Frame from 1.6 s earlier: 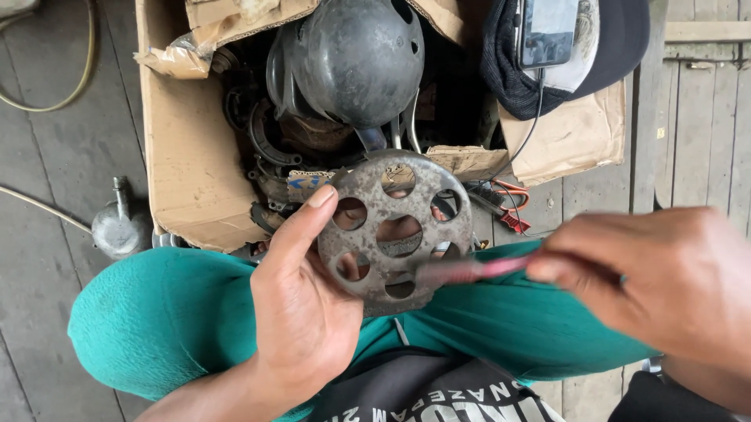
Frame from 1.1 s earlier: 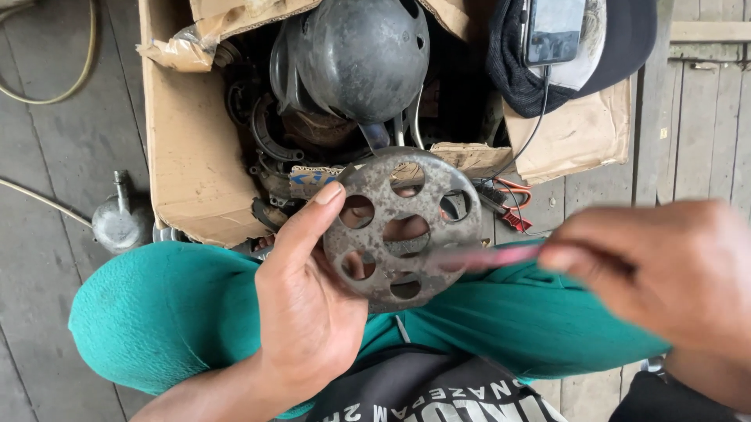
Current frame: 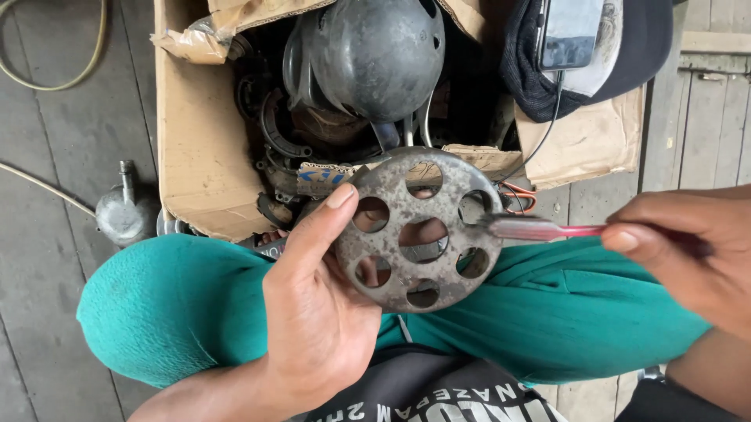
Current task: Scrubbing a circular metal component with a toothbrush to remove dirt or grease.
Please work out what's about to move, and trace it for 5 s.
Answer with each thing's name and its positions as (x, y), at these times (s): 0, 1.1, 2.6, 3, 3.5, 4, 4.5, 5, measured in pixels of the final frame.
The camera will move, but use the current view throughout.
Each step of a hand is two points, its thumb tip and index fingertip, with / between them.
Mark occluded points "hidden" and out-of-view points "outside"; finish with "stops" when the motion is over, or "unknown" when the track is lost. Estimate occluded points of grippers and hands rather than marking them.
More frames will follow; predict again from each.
round perforated metal clutch part: (420, 232) (423, 241) (443, 258) (450, 263) (454, 239) (455, 219) (453, 227) (437, 233)
red toothbrush: (577, 231) (556, 254) (572, 236) (563, 252) (562, 236) (527, 243) (515, 233) (527, 155)
left hand: (341, 203)/(380, 182) (342, 211)/(367, 192) (389, 221)/(421, 214) (414, 243)/(435, 248) (461, 279)/(465, 257) (464, 273)/(466, 239) (461, 292)/(457, 237) (425, 295)/(435, 226)
right hand: (606, 236)/(610, 254) (591, 257)/(596, 262) (602, 242)/(608, 247) (595, 254)/(591, 258) (576, 239)/(587, 258) (540, 245)/(558, 260) (533, 243)/(541, 256) (561, 179)/(555, 210)

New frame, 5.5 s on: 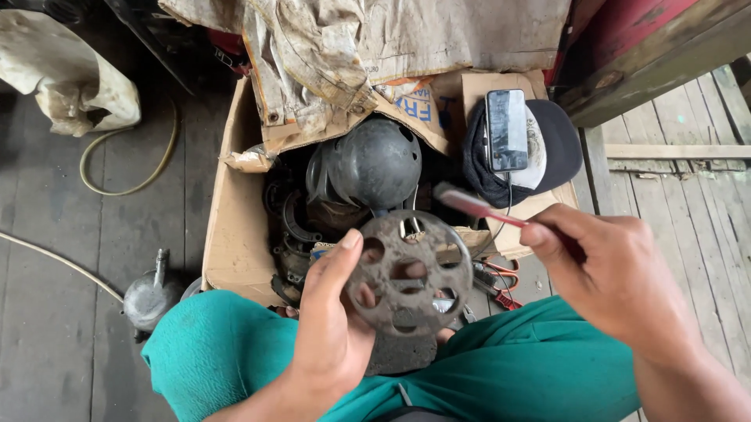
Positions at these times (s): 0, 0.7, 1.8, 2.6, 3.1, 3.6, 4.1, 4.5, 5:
round perforated metal clutch part: (410, 273) (405, 257) (432, 259) (419, 273) (409, 270) (408, 267) stops
red toothbrush: (505, 218) hidden (378, 373) (485, 267) (463, 286) (473, 263) (448, 311) (468, 259) (449, 299)
left hand: (352, 239)/(396, 234) (350, 233)/(373, 224) (371, 241)/(396, 229) (369, 248)/(402, 236) (359, 248)/(391, 236) (358, 247)/(385, 236) (355, 248)/(384, 234) stops
right hand: (531, 232)/(534, 237) outside (454, 365)/(476, 359) (517, 279)/(528, 295) (491, 294)/(510, 300) (501, 273)/(530, 288) (476, 312)/(489, 322) (496, 266)/(515, 278) (477, 302)/(502, 312)

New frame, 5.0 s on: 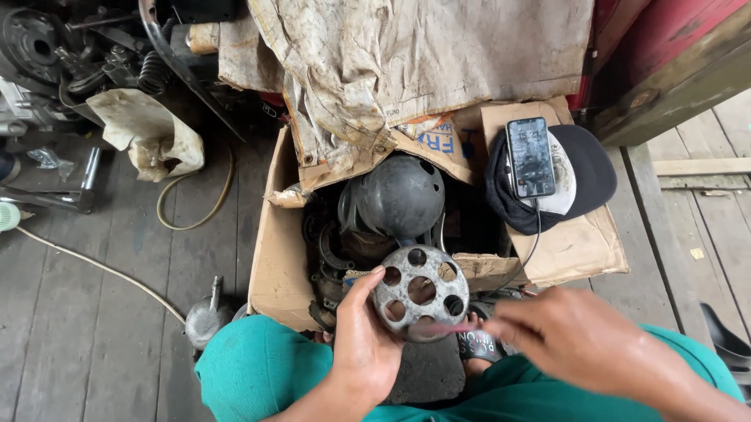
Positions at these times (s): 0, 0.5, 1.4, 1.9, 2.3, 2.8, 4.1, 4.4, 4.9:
round perforated metal clutch part: (421, 292) (418, 288) (417, 282) (424, 294) (432, 310) (422, 315) stops
red toothbrush: (467, 327) (467, 311) (468, 307) (487, 288) (490, 356) (504, 320) (567, 167) (548, 161) hidden
left hand: (376, 274)/(400, 264) (371, 271)/(396, 260) (373, 267)/(395, 254) (376, 278)/(402, 265) (383, 289)/(407, 279) (383, 289)/(410, 279) (373, 296)/(395, 287) (372, 297)/(401, 282) (369, 296)/(393, 283)
right hand: (494, 330)/(519, 341) (494, 318)/(513, 333) (490, 312)/(514, 328) (514, 305)/(531, 316) (512, 359)/(533, 357) (519, 348)/(537, 350) (563, 183)/(556, 170) (562, 176)/(543, 169) unknown

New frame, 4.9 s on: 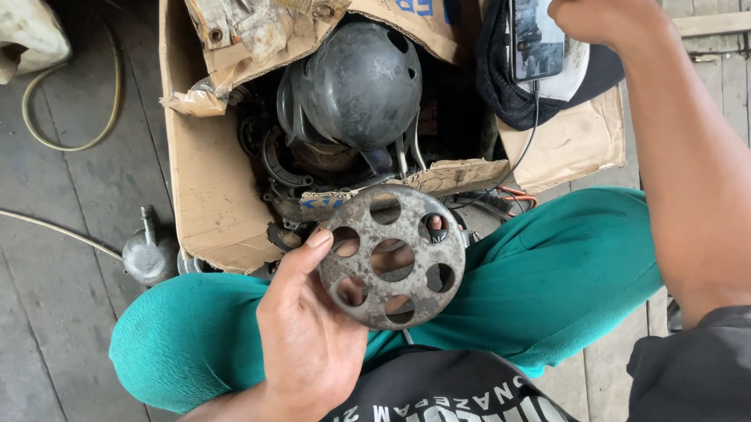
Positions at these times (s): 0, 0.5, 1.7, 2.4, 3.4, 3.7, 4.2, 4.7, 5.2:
round perforated metal clutch part: (392, 257) (388, 256) (374, 247) (381, 253) (383, 251) (383, 252) (392, 260) (404, 257) (409, 259)
red toothbrush: hidden hidden (489, 288) (475, 256) (479, 249) (475, 262) (484, 271) (502, 296) (534, 242)
left hand: (319, 243)/(352, 216) (316, 242)/(355, 209) (309, 236)/(339, 206) (315, 241)/(353, 211) (317, 236)/(354, 208) (319, 236)/(354, 209) (327, 244)/(359, 218) (332, 246)/(351, 234) (339, 244)/(362, 228)

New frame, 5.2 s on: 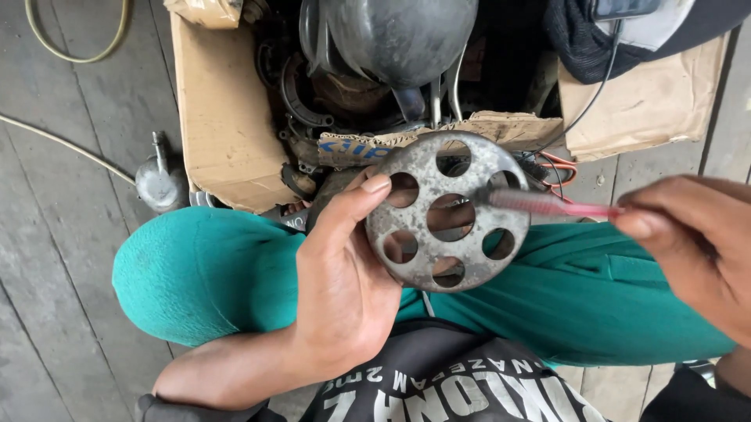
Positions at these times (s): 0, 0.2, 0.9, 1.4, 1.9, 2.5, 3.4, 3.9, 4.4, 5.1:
red toothbrush: (587, 210) (545, 271) (567, 227) (534, 274) (528, 276) (530, 273) (567, 217) (538, 261) (521, 295) (568, 213)
right hand: (615, 221)/(621, 221) (582, 269)/(589, 263) (606, 230)/(612, 226) (576, 280)/(586, 272) (570, 280)/(571, 268) (568, 282)/(577, 265) (613, 223)/(611, 224) (580, 265)/(587, 262) (560, 294)/(572, 285) (610, 216)/(613, 211)

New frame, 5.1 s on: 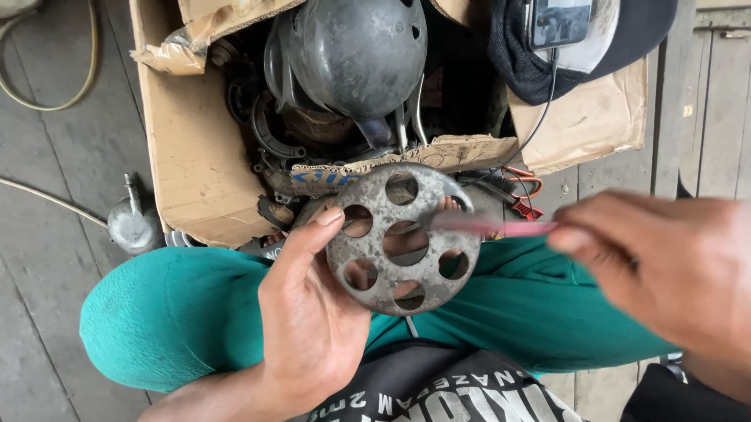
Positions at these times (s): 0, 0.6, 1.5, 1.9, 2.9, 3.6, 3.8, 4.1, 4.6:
red toothbrush: (526, 229) (492, 282) (495, 281) (519, 236) (503, 264) (495, 268) (525, 218) (510, 250) (523, 226)
left hand: (329, 222)/(352, 206) (327, 220)/(363, 194) (327, 216)/(358, 197) (325, 217)/(349, 206) (324, 218)/(361, 194) (325, 222)/(352, 201) (324, 220)/(349, 202) (319, 218)/(358, 193) (324, 219)/(367, 188)
right hand: (562, 230)/(565, 225) (528, 284)/(542, 279) (533, 286)/(539, 275) (552, 241)/(561, 237) (541, 273)/(547, 262) (534, 273)/(548, 271) (555, 225)/(567, 222) (546, 255)/(554, 251) (559, 228)/(567, 227)

